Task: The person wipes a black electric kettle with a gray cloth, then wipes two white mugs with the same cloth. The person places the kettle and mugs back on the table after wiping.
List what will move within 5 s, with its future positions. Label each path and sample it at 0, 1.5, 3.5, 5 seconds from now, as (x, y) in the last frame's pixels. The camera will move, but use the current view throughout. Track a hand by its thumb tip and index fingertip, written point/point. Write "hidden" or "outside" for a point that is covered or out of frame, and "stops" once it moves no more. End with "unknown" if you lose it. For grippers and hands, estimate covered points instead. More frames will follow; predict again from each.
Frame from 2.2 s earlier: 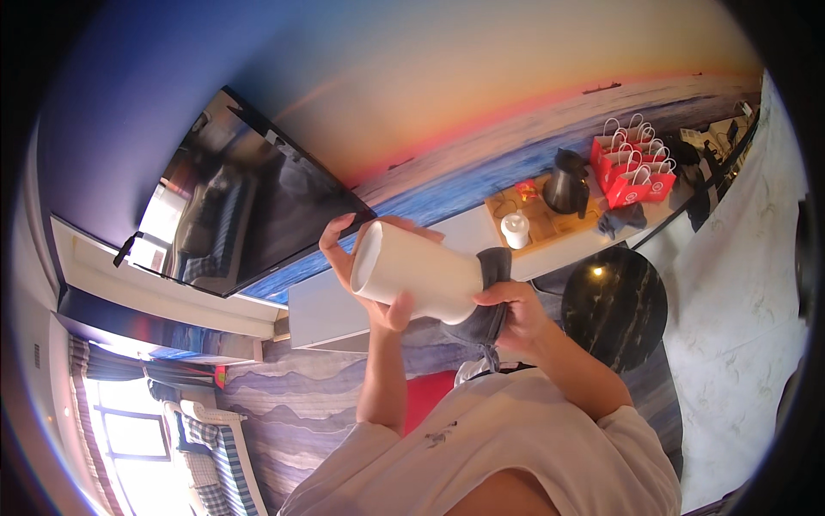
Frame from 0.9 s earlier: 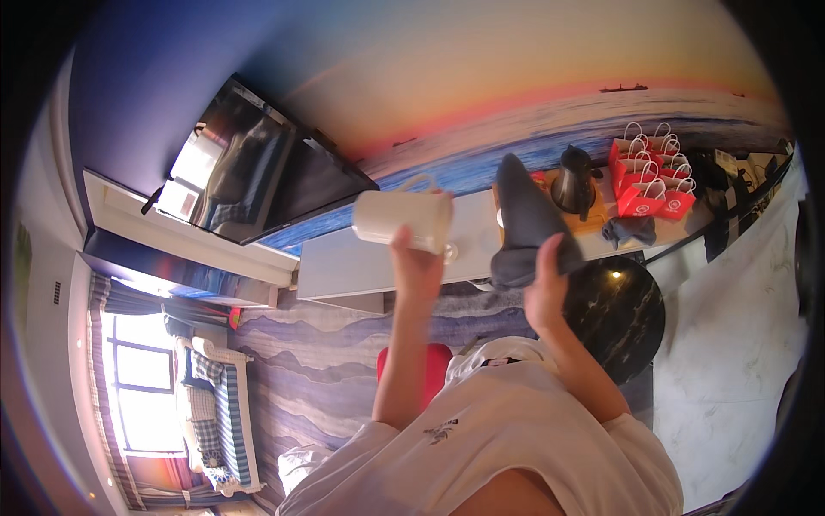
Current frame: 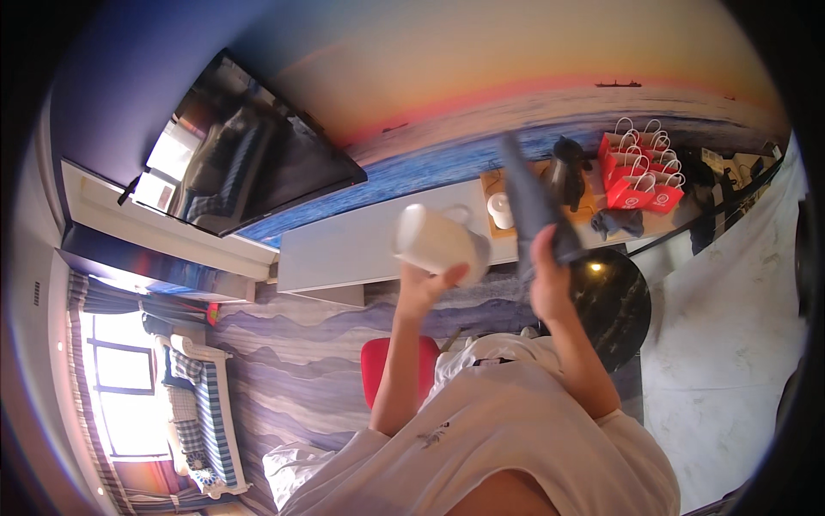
white ceramic mug: (440, 243) (361, 275) (379, 240) (455, 274)
gray cloth: (535, 213) (396, 265) (422, 268) (504, 287)
left hand: (464, 269)/(448, 232) (328, 276)/(344, 247) (350, 251)/(349, 230) (459, 282)/(457, 224)
right hand: (523, 241)/(519, 208) (367, 290)/(384, 245) (416, 267)/(412, 240) (488, 274)/(483, 249)

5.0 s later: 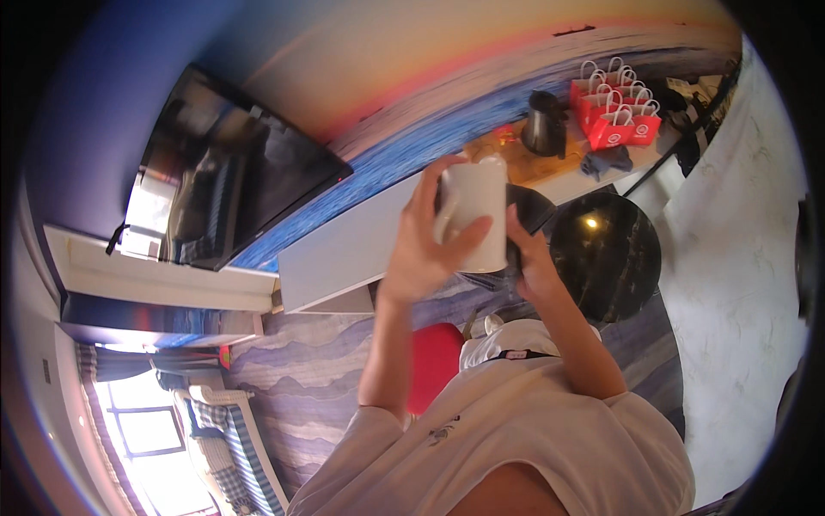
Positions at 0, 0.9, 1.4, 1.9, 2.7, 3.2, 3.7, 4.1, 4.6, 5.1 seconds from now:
white ceramic mug: (474, 215) (537, 211) (461, 203) (365, 205) (407, 267) (484, 241) (573, 230) (549, 176) (489, 212) (466, 245)
gray cloth: (523, 226) (577, 200) (509, 241) (400, 253) (448, 293) (505, 282) (590, 265) (567, 245) (530, 259) (503, 281)
left hand: (481, 222)/(463, 165) (526, 198)/(508, 159) (442, 204)/(421, 159) (343, 242)/(349, 188) (401, 307)/(389, 219) (466, 245)/(466, 186) (570, 234)/(562, 167) (515, 134)/(513, 103) (446, 177)/(463, 156) (436, 222)/(440, 188)
right hand: (505, 213)/(492, 196) (569, 185)/(542, 169) (489, 257)/(498, 202) (383, 329)/(371, 278) (424, 254)/(424, 240) (493, 225)/(471, 219) (572, 227)/(537, 201) (585, 193)/(549, 191) (543, 216)/(504, 209) (508, 220)/(475, 214)

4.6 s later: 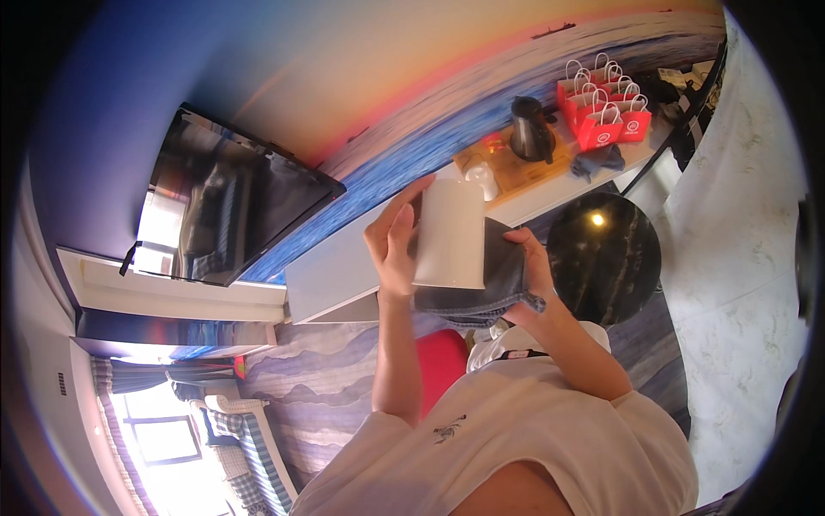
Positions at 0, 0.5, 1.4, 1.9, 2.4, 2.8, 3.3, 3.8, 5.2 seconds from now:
white ceramic mug: (449, 233) (424, 266) (393, 296) (398, 216) (485, 220) (469, 208) (486, 254) (426, 241) (415, 332)
gray cloth: (496, 273) (470, 296) (431, 275) (417, 237) (517, 244) (508, 251) (517, 291) (454, 293) (388, 279)
left hand: (404, 205)/(423, 182) (394, 247)/(400, 215) (366, 286)/(373, 250) (390, 211)/(390, 193) (455, 188)/(460, 174) (445, 179)/(447, 161) (467, 219)/(478, 204) (394, 212)/(404, 200) (390, 293)/(412, 282)
right hand: (509, 231)/(470, 227) (471, 238)/(444, 233) (444, 250)/(411, 243) (386, 285)/(402, 225) (524, 205)/(494, 203) (531, 206)/(498, 206) (514, 218)/(482, 221) (476, 240)/(444, 245) (374, 324)/(359, 298)

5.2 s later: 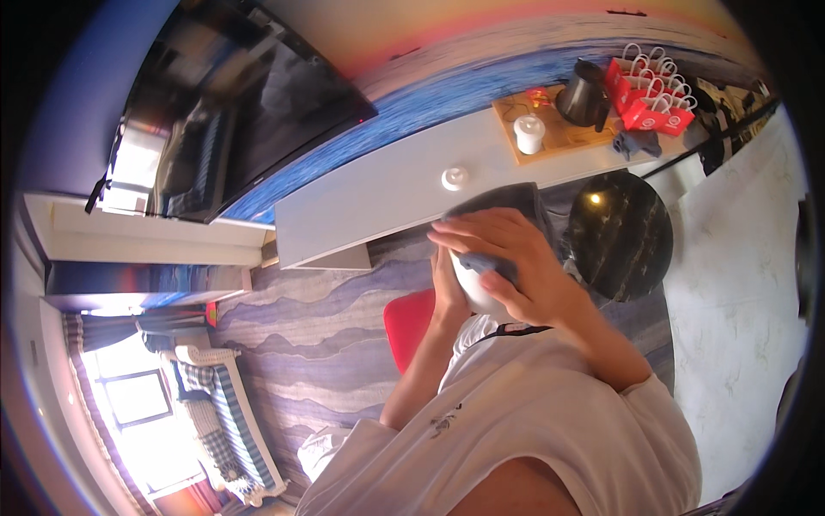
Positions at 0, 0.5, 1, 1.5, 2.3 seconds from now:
white ceramic mug: (480, 289) (524, 253) (589, 229) (663, 199) (609, 211)
gray cloth: (500, 217) (526, 184) (663, 175) (685, 181) (641, 240)
left hand: (455, 237)/(478, 227) (492, 222)/(496, 223) (571, 128)/(572, 131) (667, 184)/(658, 170) (608, 188)/(601, 172)
right hand: (473, 277)/(449, 239) (574, 148)/(508, 121) (622, 237)/(651, 155) (695, 192)/(673, 149) (683, 211)/(638, 175)

